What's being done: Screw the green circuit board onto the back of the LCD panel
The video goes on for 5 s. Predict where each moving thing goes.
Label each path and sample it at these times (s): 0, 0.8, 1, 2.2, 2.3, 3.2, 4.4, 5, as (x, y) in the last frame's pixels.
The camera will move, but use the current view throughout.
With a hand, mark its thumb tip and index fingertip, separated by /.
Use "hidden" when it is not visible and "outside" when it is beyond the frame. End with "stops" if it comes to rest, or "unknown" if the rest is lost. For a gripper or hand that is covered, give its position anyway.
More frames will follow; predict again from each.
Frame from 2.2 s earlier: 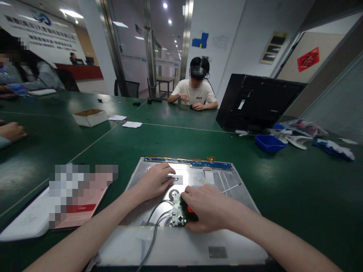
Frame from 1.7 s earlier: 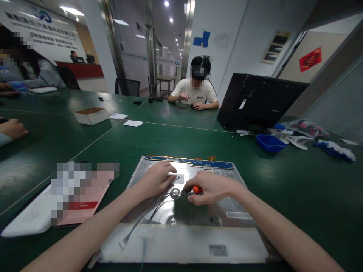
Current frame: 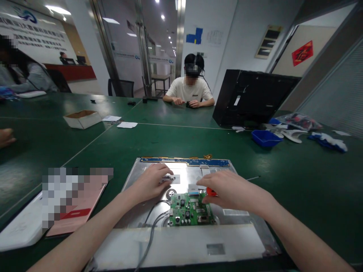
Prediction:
orange-handled screwdriver: (212, 192) (228, 187) (209, 175) (195, 179) (196, 178) (195, 164) (183, 173) (180, 175)
left hand: (170, 181)/(174, 177) (166, 179)/(169, 175) (165, 178)/(167, 178) (170, 194)/(172, 196) (171, 194)/(172, 196) (170, 194)/(172, 196) (171, 196)/(174, 198) (171, 196)/(175, 198)
right hand: (206, 201)/(198, 191) (211, 190)/(202, 181) (203, 155)/(190, 163) (194, 161)/(186, 173) (195, 160)/(187, 172) (204, 152)/(195, 162) (180, 179)/(189, 157) (177, 182)/(183, 160)

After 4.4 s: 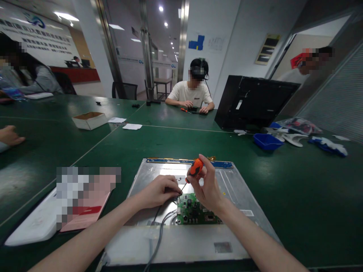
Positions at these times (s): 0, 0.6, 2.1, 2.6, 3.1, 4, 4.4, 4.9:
orange-handled screwdriver: (193, 172) (191, 173) (186, 175) stops
right hand: (190, 178)/(200, 156) (187, 180)/(195, 159) (185, 185)/(190, 163) stops

